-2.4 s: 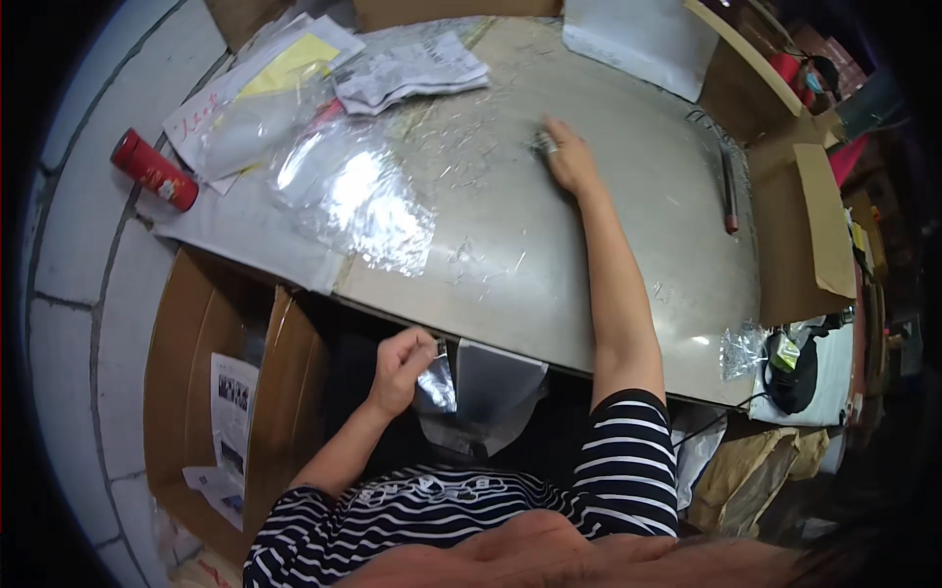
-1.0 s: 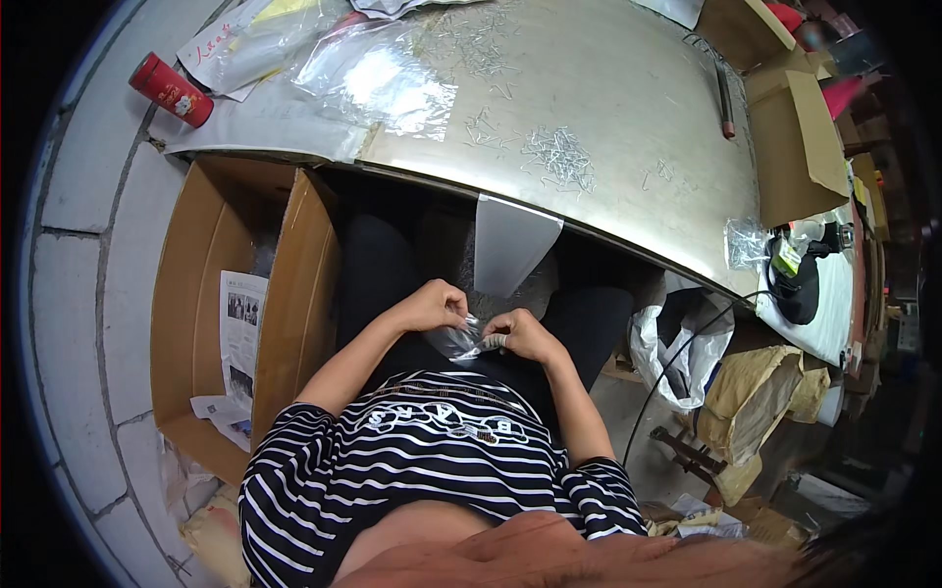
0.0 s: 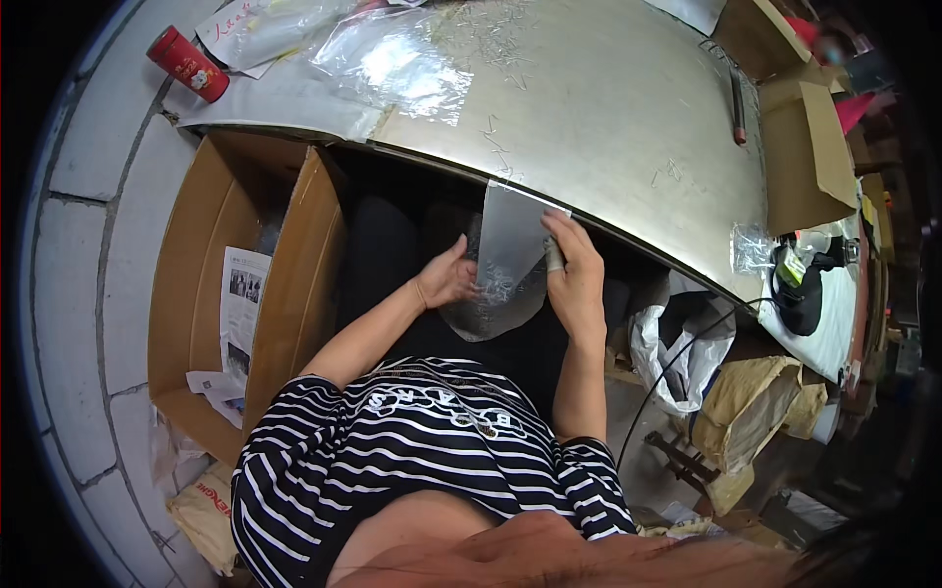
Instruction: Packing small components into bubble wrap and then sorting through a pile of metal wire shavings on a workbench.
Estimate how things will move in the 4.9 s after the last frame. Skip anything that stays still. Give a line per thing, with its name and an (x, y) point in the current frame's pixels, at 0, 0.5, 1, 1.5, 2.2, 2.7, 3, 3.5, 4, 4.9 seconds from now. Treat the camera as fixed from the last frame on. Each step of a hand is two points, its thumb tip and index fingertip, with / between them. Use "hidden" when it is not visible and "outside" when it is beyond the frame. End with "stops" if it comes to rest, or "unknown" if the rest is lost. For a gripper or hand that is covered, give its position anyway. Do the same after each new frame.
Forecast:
small clear plastic bag: (497, 285) (483, 311) (502, 302) (742, 250) stops
small clear plastic bag: hidden hidden hidden hidden (463, 126) (461, 188) (473, 222) (484, 229) (487, 299) (497, 278)
pile of small metal wire pins: hidden hidden hidden hidden (488, 62) (573, 146) (573, 146) (573, 146) (573, 146) (527, 170)
left hand: (465, 235)/(499, 272) (484, 315)/(498, 298) (492, 255)/(520, 269) (481, 250)/(497, 252) (465, 183)/(469, 146) (446, 152)/(453, 167) (455, 202)/(464, 204) (446, 216)/(468, 211) (480, 285)/(484, 289) (459, 232)/(483, 268)
right hand: (560, 246)/(550, 217) (502, 300)/(491, 279) (517, 287)/(515, 276) (729, 261)/(735, 250) (510, 64)/(504, 34) (528, 188)/(540, 158) (481, 230)/(479, 218) (499, 243)/(495, 241) (503, 297)/(497, 288) (538, 196)/(541, 160)

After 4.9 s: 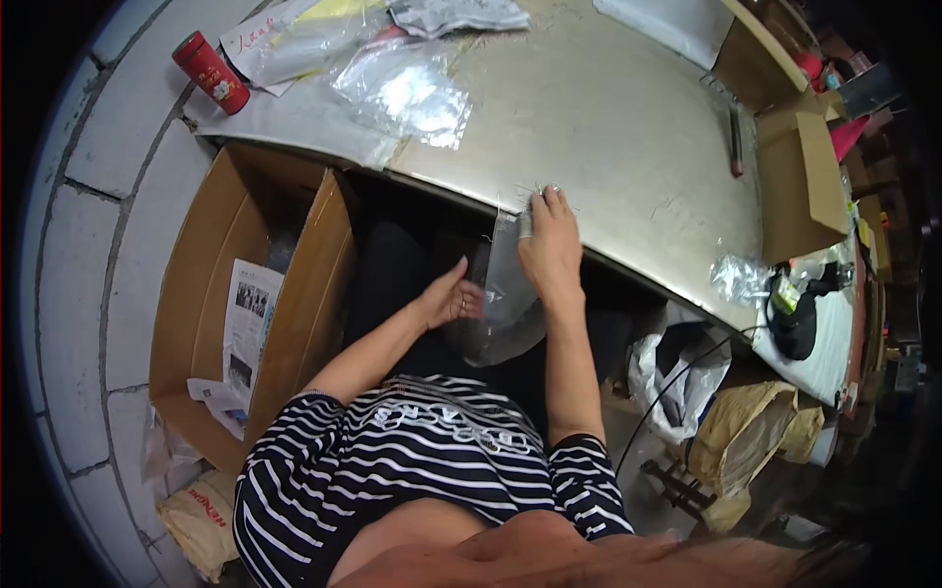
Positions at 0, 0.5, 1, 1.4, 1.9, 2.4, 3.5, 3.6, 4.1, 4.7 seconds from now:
small clear plastic bag: (497, 306) (497, 323) (492, 333) (729, 272) stops
small clear plastic bag: hidden hidden hidden hidden hidden hidden (435, 112) (455, 132) (457, 161) (499, 336)
pile of small metal wire pins: (527, 201) hidden hidden hidden hidden (524, 84) (557, 142) (568, 160) stops
left hand: (461, 261)/(483, 296) (487, 326)/(504, 309) (497, 305)/(510, 310) (477, 256)/(489, 259) (449, 169)/(456, 149) (457, 161)/(462, 147) (468, 199)/(470, 166) (468, 199)/(470, 171) (445, 171)/(438, 167) (485, 314)/(482, 316)
right hand: (537, 226)/(540, 192) (534, 316)/(523, 288) (507, 320)/(509, 308) (717, 291)/(724, 280) (588, 42)/(597, 31) (527, 73)/(529, 52) (557, 128)/(563, 104) (577, 147)/(584, 123) (580, 257)/(578, 242) (499, 328)/(494, 321)

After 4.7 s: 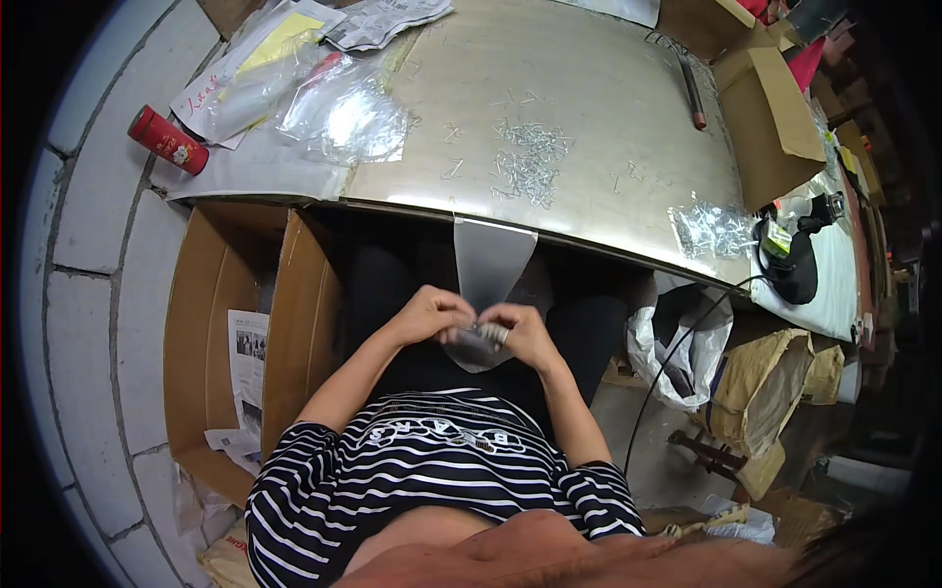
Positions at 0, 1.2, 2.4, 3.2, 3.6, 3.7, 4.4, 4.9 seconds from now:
small clear plastic bag: (474, 338) (482, 313) (513, 296) (715, 231) (708, 228) stops
pile of small metal wire pins: (530, 160) (530, 160) (530, 160) (530, 160) (481, 116) (473, 137) (498, 164) (521, 171)
left hand: (466, 318)/(464, 321) (467, 304)/(489, 304) (475, 310)/(487, 310) (456, 264)/(451, 238) (467, 186)/(442, 142) (424, 182)/(402, 144) (414, 210)/(416, 203) (416, 205)/(416, 196)
right hand: (484, 329)/(478, 323) (531, 304)/(517, 277) (536, 279)/(536, 277) (667, 213)/(684, 184) (498, 114)/(507, 88) (480, 132)/(481, 103) (513, 175)/(503, 149) (418, 166)/(414, 153)

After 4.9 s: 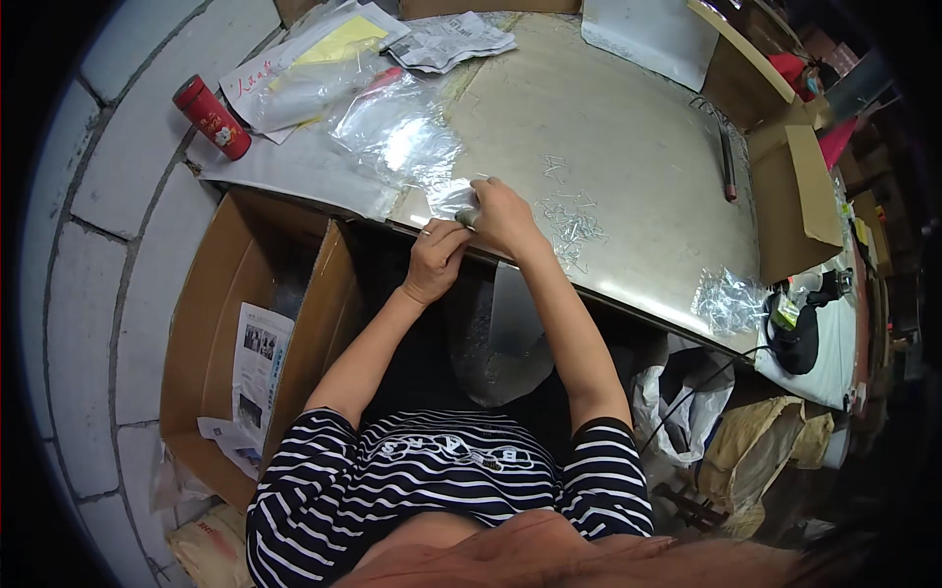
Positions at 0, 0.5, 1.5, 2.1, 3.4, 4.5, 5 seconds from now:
small clear plastic bag: (452, 201) (478, 320) (511, 356) (496, 385) (500, 371) (504, 357) (495, 356)
left hand: (465, 241)/(468, 233) (486, 300)/(493, 284) (486, 354)/(495, 351) (485, 354)/(487, 355) (486, 355)/(478, 346) (483, 357)/(483, 348) (495, 331)/(506, 324)
right hand: (474, 204)/(471, 189) (509, 301)/(513, 301) (550, 350)/(556, 349) (510, 370)/(523, 351) (528, 364)/(522, 356) (666, 134)/(678, 122) (590, 200)/(595, 171)

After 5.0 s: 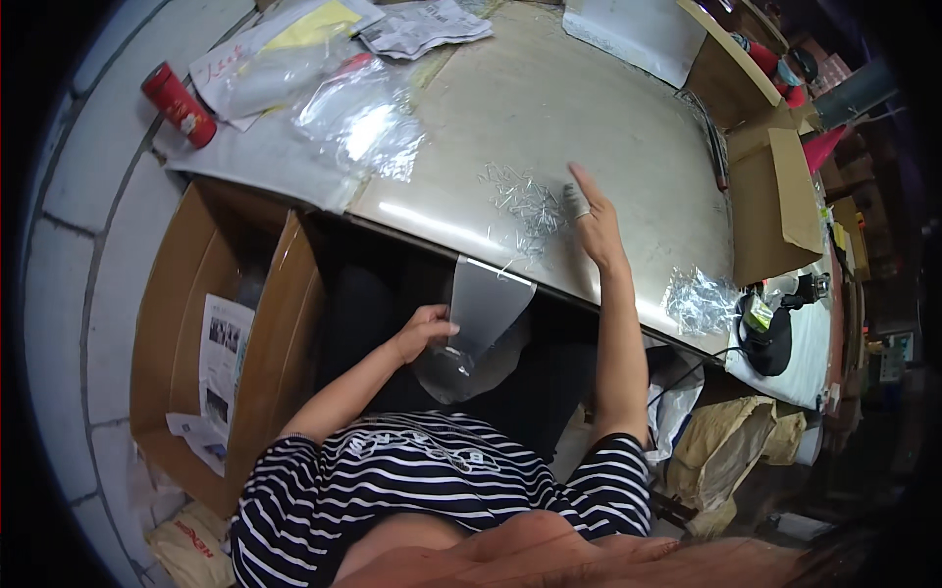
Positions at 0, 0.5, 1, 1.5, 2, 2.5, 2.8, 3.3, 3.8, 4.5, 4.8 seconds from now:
small clear plastic bag: (456, 354) (470, 342) (453, 373) (467, 363) (456, 365) (462, 376) (478, 339) (509, 316) (491, 326) (473, 362) (456, 369)
clear plastic scrap: hidden hidden hidden hidden hidden hidden hidden hidden hidden (418, 398) (391, 401)
pile of small metal wire pins: (530, 206) (490, 214) (490, 214) (494, 198) (494, 178) stops
left hand: (457, 328)/(468, 321) (423, 304)/(456, 335) (459, 365)/(474, 351) (461, 373)/(473, 354) (457, 377)/(471, 355) (469, 354)/(478, 352) (461, 349)/(462, 355) (471, 309)/(483, 338) (480, 335)/(484, 335) (454, 368)/(439, 386) (430, 387)/(409, 399)
right hand: (557, 196)/(564, 165) (516, 310)/(519, 282) (478, 370)/(467, 352) (477, 251)/(474, 221) (479, 370)/(463, 347) (479, 359)/(481, 350) (498, 330)/(498, 326) (544, 294)/(543, 298) (513, 306)/(511, 312) (494, 328)/(494, 331) (477, 342)/(476, 345)

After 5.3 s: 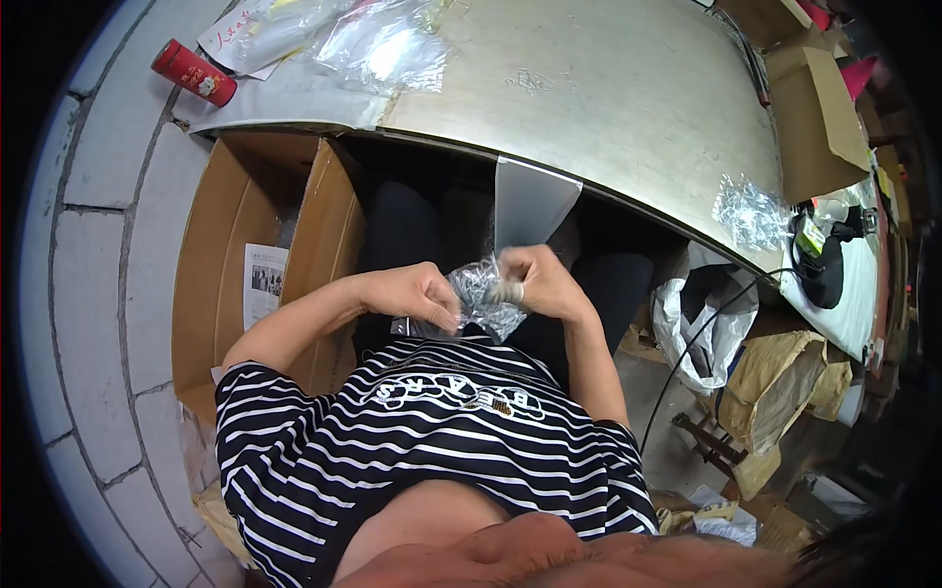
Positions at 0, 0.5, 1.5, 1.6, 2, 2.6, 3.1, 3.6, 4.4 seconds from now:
small clear plastic bag: (483, 295) (446, 341) (445, 316) (446, 314) (434, 321) (418, 241) (414, 269) (396, 292) (455, 249)
clear plastic scrap: (421, 325) (378, 352) (421, 286) (424, 276) (355, 197) (344, 268) (219, 517) hidden hidden
left hand: (458, 319)/(446, 331) (400, 368)/(386, 374) (407, 286)/(425, 284) (407, 267)/(419, 273) (303, 191)/(312, 197) (343, 244)/(356, 245) (216, 511)/(215, 508) (311, 481)/(310, 486) (439, 233)/(480, 214)
right hand: (486, 286)/(503, 288) (460, 333)/(469, 342) (440, 311)/(436, 297) (437, 308)/(435, 302) (441, 306)/(442, 311) (419, 234)/(422, 234) (412, 266)/(412, 259) (410, 302)/(398, 287) (481, 271)/(477, 209)

